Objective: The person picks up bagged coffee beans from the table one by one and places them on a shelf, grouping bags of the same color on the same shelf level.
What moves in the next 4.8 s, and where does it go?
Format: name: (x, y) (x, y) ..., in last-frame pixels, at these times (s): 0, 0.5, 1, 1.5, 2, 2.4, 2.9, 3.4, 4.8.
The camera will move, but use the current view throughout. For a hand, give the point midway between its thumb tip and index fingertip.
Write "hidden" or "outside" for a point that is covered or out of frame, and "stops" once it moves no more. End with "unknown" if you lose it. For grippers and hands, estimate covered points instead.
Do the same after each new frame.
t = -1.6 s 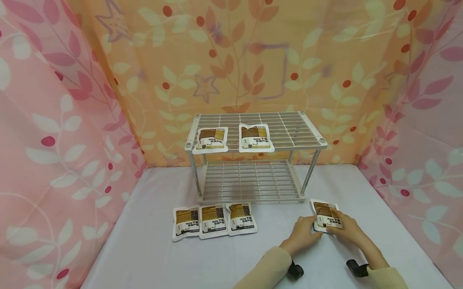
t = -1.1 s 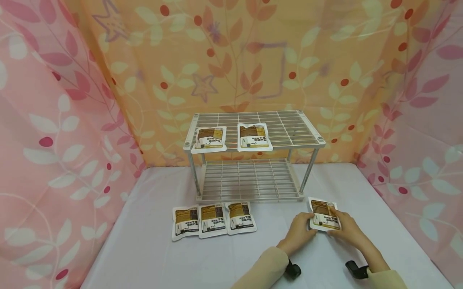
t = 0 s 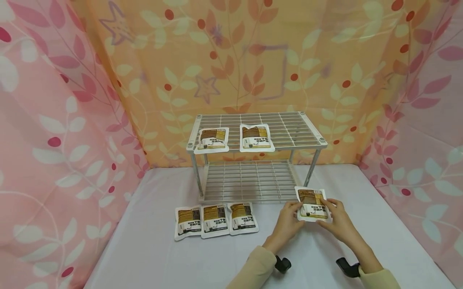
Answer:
white coffee bag with brown and yellow label: (313, 205) (308, 197) (306, 190) (305, 183) (306, 178) (306, 175) (305, 169) (304, 159) (300, 136)
left hand: (304, 213) (299, 207) (297, 199) (297, 194) (296, 190) (296, 187) (295, 182) (294, 174) (294, 149)
right hand: (320, 212) (315, 206) (313, 199) (313, 193) (313, 189) (313, 187) (313, 182) (313, 173) (310, 148)

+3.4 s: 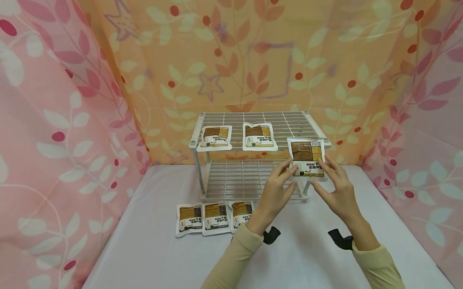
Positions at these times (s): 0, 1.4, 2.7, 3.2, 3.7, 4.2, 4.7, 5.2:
white coffee bag with brown and yellow label: (307, 159) (303, 136) stops
left hand: (297, 174) (297, 149) (303, 156) (296, 168) (284, 178) (270, 185) (259, 193) (247, 201)
right hand: (316, 173) (313, 148) (311, 148) (306, 155) (295, 165) (285, 176) (274, 190) (262, 201)

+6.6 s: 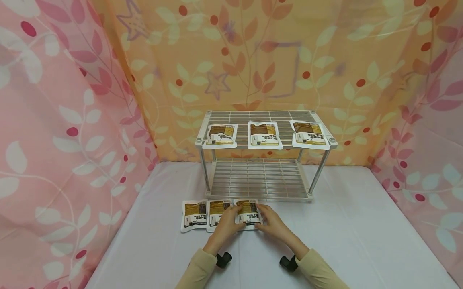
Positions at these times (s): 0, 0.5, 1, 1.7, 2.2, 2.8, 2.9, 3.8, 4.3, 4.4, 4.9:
white coffee bag with gold and black label: (248, 214) (249, 215) (255, 213) (267, 200) (278, 193) (285, 187) (286, 187) (289, 185) stops
left hand: (243, 217) (244, 221) (249, 219) (261, 206) (272, 199) (279, 194) (279, 193) (284, 191) stops
right hand: (255, 217) (255, 221) (260, 220) (272, 208) (284, 200) (290, 194) (291, 193) (296, 191) stops

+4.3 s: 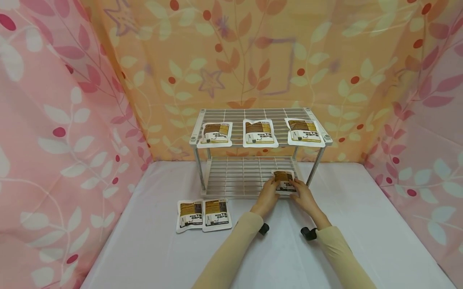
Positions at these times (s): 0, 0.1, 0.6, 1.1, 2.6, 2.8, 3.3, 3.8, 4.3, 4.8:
left hand: (279, 188) (279, 188) (279, 188) (274, 189) (243, 200) (239, 201) (227, 207) (214, 210) (207, 213) (207, 217)
right hand: (291, 188) (291, 188) (290, 188) (284, 189) (250, 202) (247, 203) (241, 206) (232, 210) (227, 215) (225, 217)

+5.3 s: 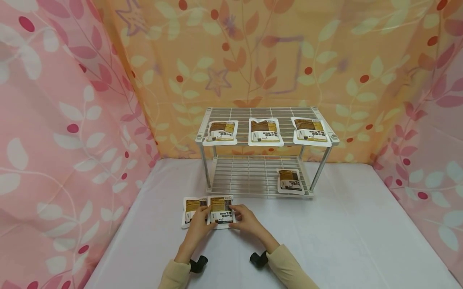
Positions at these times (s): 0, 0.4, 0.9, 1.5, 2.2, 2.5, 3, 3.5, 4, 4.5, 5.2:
white coffee bag with gold and black label: (221, 211) (222, 209) (225, 206) (234, 203) (244, 199) (249, 195) (255, 189) (258, 185) stops
left hand: (212, 216) (211, 213) (214, 213) (224, 211) (234, 206) (239, 203) (245, 197) (249, 192) (249, 189) stops
right hand: (228, 217) (229, 216) (232, 213) (241, 211) (251, 206) (255, 204) (261, 198) (264, 194) (265, 191) (264, 190) (260, 187)

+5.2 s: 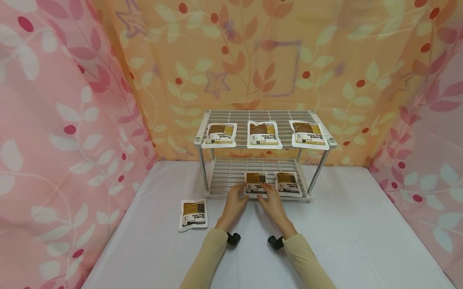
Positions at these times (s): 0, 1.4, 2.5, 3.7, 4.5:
left hand: (246, 191) (224, 204) (196, 207) (184, 221) (188, 223)
right hand: (258, 190) (230, 201) (210, 212) (201, 218) (204, 220)

